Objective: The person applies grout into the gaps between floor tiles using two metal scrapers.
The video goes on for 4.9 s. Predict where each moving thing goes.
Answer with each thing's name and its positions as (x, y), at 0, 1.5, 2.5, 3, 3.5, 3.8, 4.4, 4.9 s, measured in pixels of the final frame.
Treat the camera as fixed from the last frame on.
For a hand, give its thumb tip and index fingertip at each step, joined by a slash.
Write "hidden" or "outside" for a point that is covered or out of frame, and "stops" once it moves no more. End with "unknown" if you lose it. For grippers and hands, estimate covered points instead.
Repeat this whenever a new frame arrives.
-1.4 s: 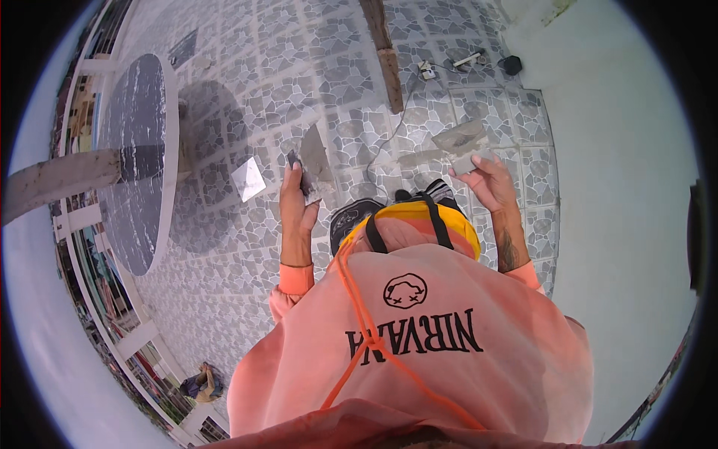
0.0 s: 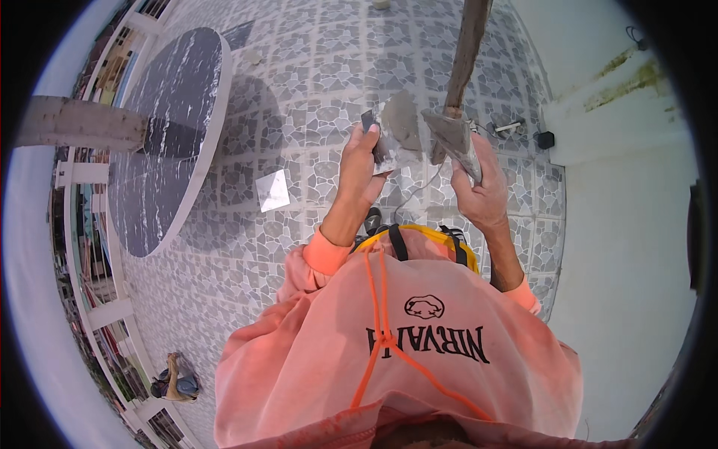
large metal scraper loaded with grout: (393, 132) (327, 129) (332, 53) (324, 27) (317, 27) (310, 40) (337, 50) (375, 23)
small metal scraper: (454, 140) (376, 125) (379, 40) (361, 29) (372, 40) (372, 61) (380, 85) (413, 65)
left hand: (376, 127)/(382, 121) (312, 125)/(321, 122) (318, 40)/(325, 36) (311, 19)/(317, 15) (306, 19)/(313, 15) (301, 35)/(309, 33) (332, 42)/(337, 44) (370, 16)/(373, 19)
right hand: (458, 165)/(462, 136) (377, 142)/(381, 122) (392, 41)/(388, 29) (381, 25)/(366, 25) (386, 38)/(381, 38) (381, 63)/(378, 62) (385, 86)/(384, 87) (416, 65)/(417, 68)

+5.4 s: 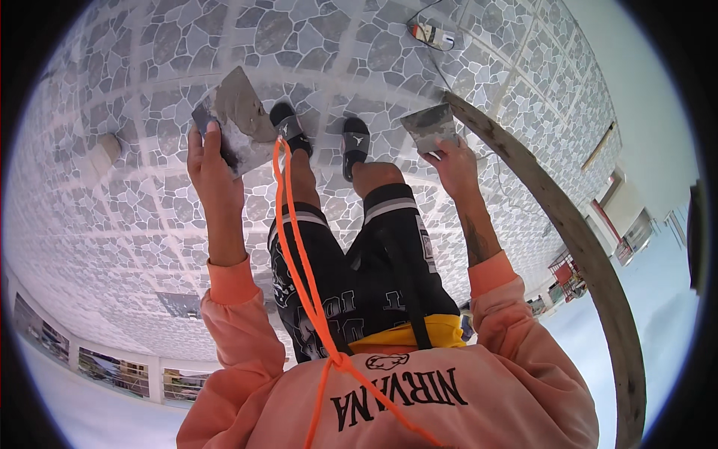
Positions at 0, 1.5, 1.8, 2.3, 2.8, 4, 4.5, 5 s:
large metal scraper loaded with grout: (236, 121) (472, 12) (493, 28) outside outside outside outside outside
small metal scraper: (430, 128) (479, 37) hidden hidden hidden hidden hidden hidden
left hand: (213, 125)/(215, 109) (487, 7)/(483, 13) (514, 25)/(513, 31) outside outside outside stops
right hand: (440, 140)/(435, 132) (489, 45)/(485, 41) (510, 43)/(509, 38) (434, 43)/(447, 39) (444, 50)/(448, 50) (479, 72)/(486, 74) (465, 62)/(469, 61) (496, 58)/(498, 62)

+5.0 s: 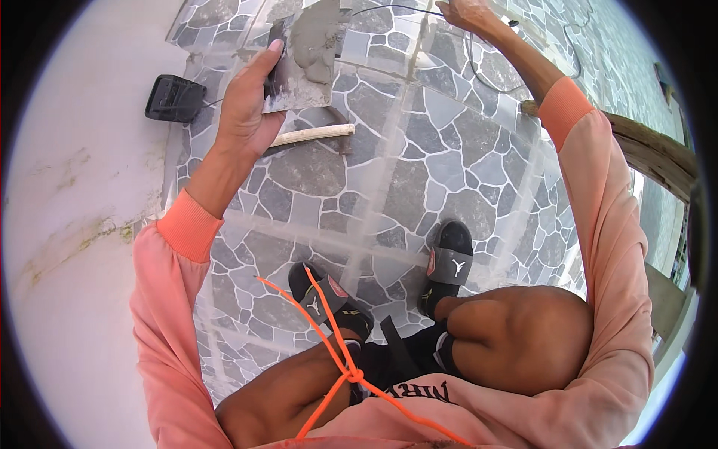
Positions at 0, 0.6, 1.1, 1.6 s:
large metal scraper loaded with grout: (303, 56) (325, 67) (309, 79) (318, 88)
small metal scraper: hidden (387, 37) (420, 42) (373, 80)
left hand: (271, 47)/(286, 46) (294, 46)/(311, 50) (284, 67)/(292, 69) (302, 72)/(307, 75)
right hand: (426, 13)/(429, 8) (393, 44)/(380, 45) (453, 44)/(430, 23) (417, 84)/(378, 71)

